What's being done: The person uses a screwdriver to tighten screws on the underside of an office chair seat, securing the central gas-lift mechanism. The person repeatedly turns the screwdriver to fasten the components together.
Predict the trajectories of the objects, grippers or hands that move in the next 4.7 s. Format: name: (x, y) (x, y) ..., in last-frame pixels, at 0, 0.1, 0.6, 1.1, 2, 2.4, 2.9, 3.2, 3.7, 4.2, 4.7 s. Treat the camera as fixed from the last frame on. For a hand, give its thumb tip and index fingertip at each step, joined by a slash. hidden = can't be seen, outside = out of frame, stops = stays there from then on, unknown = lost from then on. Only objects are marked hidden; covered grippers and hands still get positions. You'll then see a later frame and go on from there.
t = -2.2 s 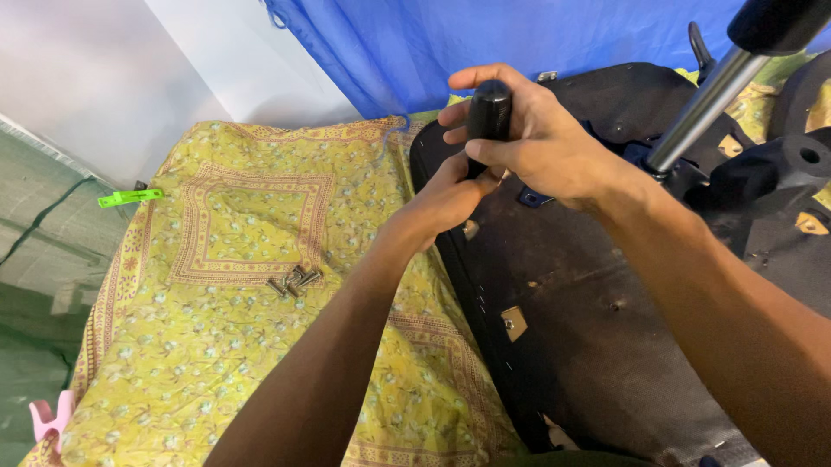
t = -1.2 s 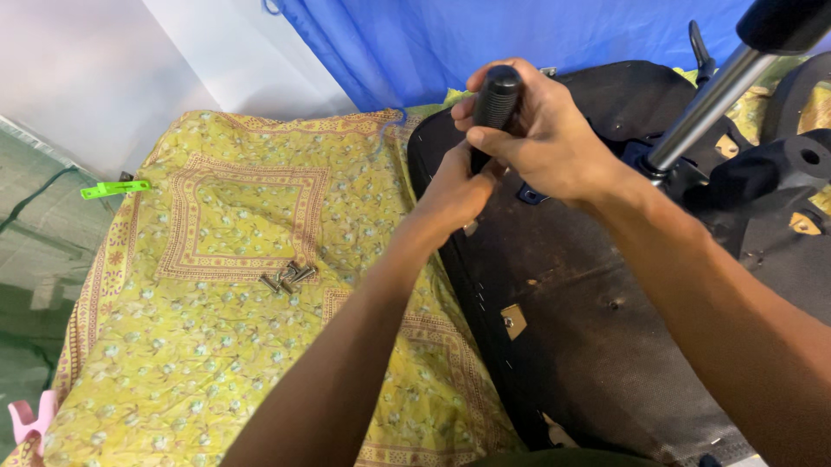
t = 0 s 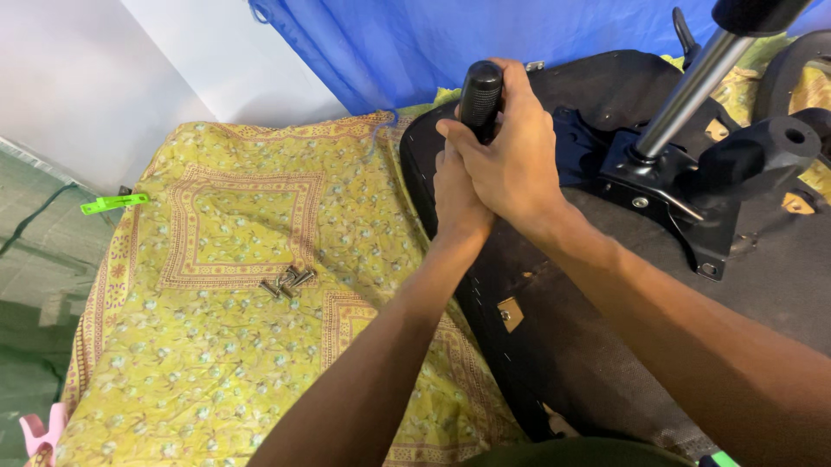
black-handled screwdriver: (478, 109) (483, 108) (469, 105) (465, 117) (444, 126) (440, 121) (460, 126) (456, 118) (460, 127) (451, 116) (452, 110)
left hand: (504, 156)/(470, 136) (503, 152)/(502, 144) (484, 156)/(473, 139) (480, 164)/(478, 174) (478, 162)/(469, 173) (470, 161)/(469, 172) (487, 163)/(481, 178) (479, 160)/(467, 145) (481, 167)/(478, 179) (465, 157)/(442, 133) (470, 155)/(472, 143)
right hand: (448, 127)/(482, 82) (439, 121)/(463, 69) (450, 125)/(474, 70) (455, 140)/(438, 87) (452, 109)/(416, 81) (423, 110)/(444, 80) (442, 128)/(419, 104) (426, 129)/(445, 84) (447, 137)/(420, 99) (421, 126)/(450, 78) (419, 122)/(431, 71)

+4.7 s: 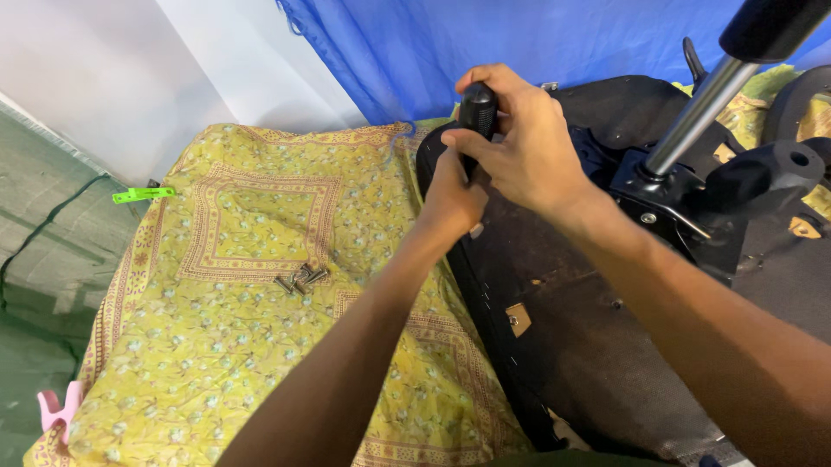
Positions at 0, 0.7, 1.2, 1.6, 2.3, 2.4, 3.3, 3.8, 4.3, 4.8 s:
black-handled screwdriver: (475, 123) (486, 121) (484, 134) (469, 129) (475, 129) (470, 131) (472, 129) (490, 136) (475, 132) (480, 127)
left hand: (488, 167)/(491, 156) (495, 170)/(500, 171) (496, 172)/(504, 179) (484, 178)/(478, 164) (477, 186)/(483, 176) (483, 178)/(480, 169) (495, 163)/(486, 156) (499, 181)/(499, 182) (495, 179)/(482, 160) (498, 169)/(504, 167)
right hand: (445, 134)/(460, 86) (458, 139)/(467, 93) (466, 160)/(451, 114) (446, 152)/(465, 99) (452, 155)/(459, 112) (440, 151)/(456, 109) (449, 150)/(485, 107) (471, 164)/(457, 107) (440, 152)/(471, 113) (468, 160)/(470, 112)

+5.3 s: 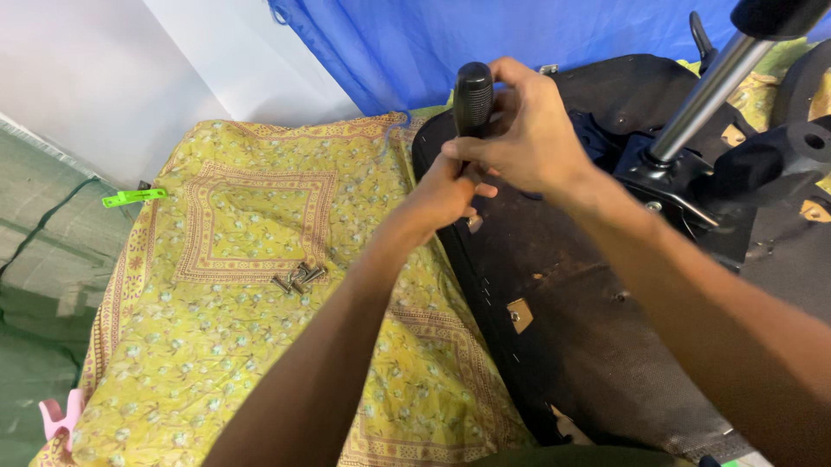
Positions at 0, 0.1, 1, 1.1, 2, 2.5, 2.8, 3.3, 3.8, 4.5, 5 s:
black-handled screwdriver: (471, 112) (474, 114) (486, 126) (478, 115) (472, 108) (484, 115) (473, 106) (470, 124) (460, 119) (464, 124) (461, 135)
left hand: (485, 161)/(491, 156) (488, 162)/(492, 162) (500, 171)/(498, 172) (496, 162)/(486, 154) (493, 155)/(489, 142) (499, 165)/(492, 168) (490, 156)/(479, 151) (487, 152)/(478, 109) (490, 155)/(477, 131) (480, 161)/(481, 138) (477, 169)/(479, 140)
right hand: (446, 148)/(464, 92) (470, 153)/(448, 80) (470, 151)/(450, 109) (449, 140)/(451, 102) (453, 134)/(454, 75) (460, 138)/(454, 80) (454, 136)/(460, 81) (468, 159)/(454, 80) (450, 113)/(462, 86) (462, 114)/(449, 89) (444, 135)/(448, 98)

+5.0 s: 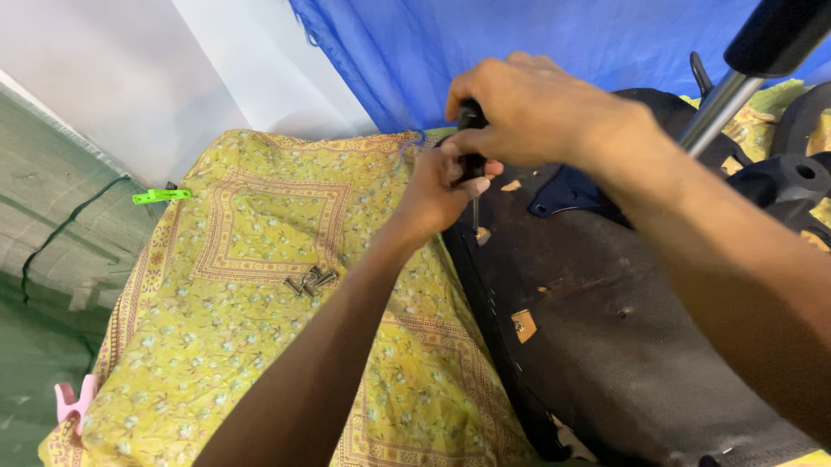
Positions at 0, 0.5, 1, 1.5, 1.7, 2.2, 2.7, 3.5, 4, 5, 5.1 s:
black-handled screwdriver: (471, 148) (463, 155) (460, 142) (468, 140) (469, 132) (471, 129) (475, 136) (497, 136) (474, 127) (495, 122) (490, 119)
left hand: (485, 181)/(488, 153) (483, 174)/(477, 167) (484, 174)/(478, 150) (479, 190)/(483, 173) (492, 172)/(493, 162) (486, 178)/(486, 159) (494, 174)/(499, 163) (506, 178)/(510, 186) (489, 145)/(496, 129) (521, 184)/(492, 157) (516, 175)/(511, 171)
right hand: (455, 147)/(460, 113) (446, 135)/(464, 116) (448, 170)/(416, 125) (440, 154)/(466, 100) (451, 150)/(461, 105) (447, 145)/(468, 88) (476, 155)/(457, 95) (479, 161)/(463, 113) (446, 146)/(473, 103) (454, 95)/(466, 137) (440, 105)/(457, 135)

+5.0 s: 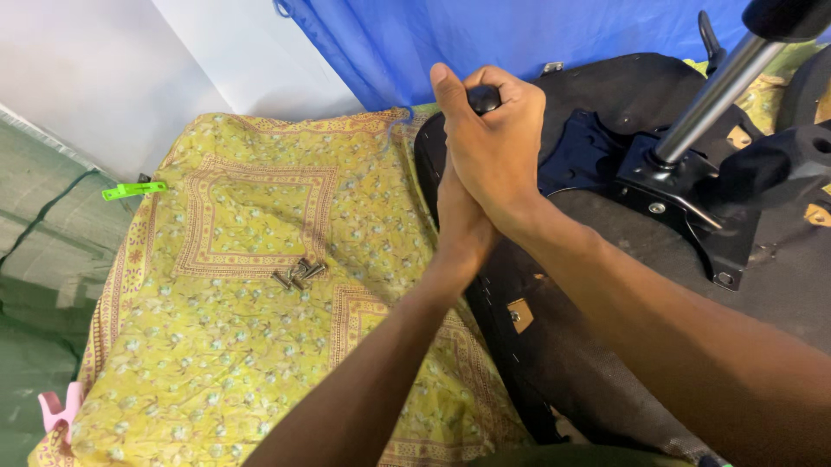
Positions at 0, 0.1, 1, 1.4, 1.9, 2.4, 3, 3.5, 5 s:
black-handled screwdriver: (483, 101) (478, 98) (473, 129) (465, 137) (464, 131) (468, 150) (473, 128) (479, 75) (493, 137)
left hand: (513, 167)/(481, 139) (508, 158)/(502, 153) (509, 144)/(506, 156) (488, 148)/(481, 131) (502, 141)/(502, 146) (492, 147)/(482, 155) (498, 154)/(494, 164) (503, 153)/(483, 164) (516, 164)/(517, 172)
right hand: (438, 72)/(453, 118) (424, 84)/(443, 117) (424, 87)/(440, 105) (420, 71)/(443, 110) (414, 85)/(435, 105) (444, 47)/(459, 101) (424, 99)/(459, 114) (442, 49)/(448, 90) (443, 111)/(480, 132)

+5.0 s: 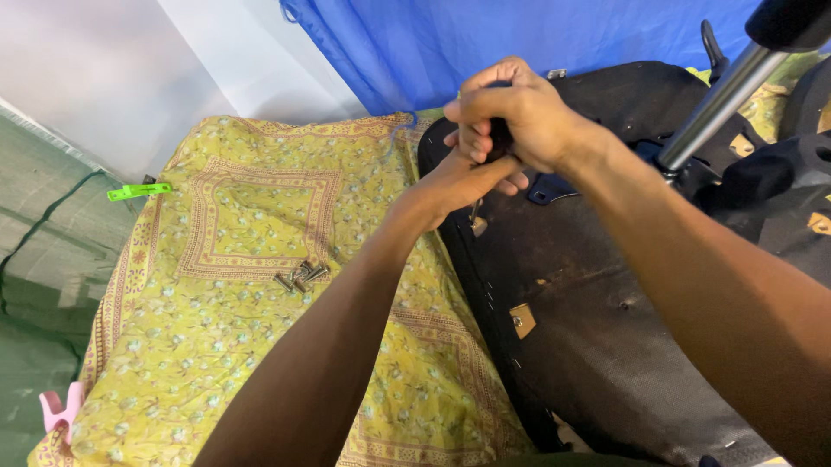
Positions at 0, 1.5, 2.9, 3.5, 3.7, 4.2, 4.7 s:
black-handled screwdriver: (499, 136) (484, 83) (493, 69) (494, 127) (478, 144) (476, 131) (489, 75)
left hand: (520, 164)/(521, 172) (508, 149)/(496, 150) (513, 151)/(503, 143) (514, 151)/(515, 151) (507, 143)/(502, 161) (507, 141)/(506, 152) (507, 153)/(484, 153)
right hand: (450, 110)/(486, 131) (436, 67)/(447, 98) (455, 56)/(461, 94) (451, 86)/(483, 111) (451, 61)/(469, 101) (436, 84)/(453, 106) (451, 58)/(463, 100)

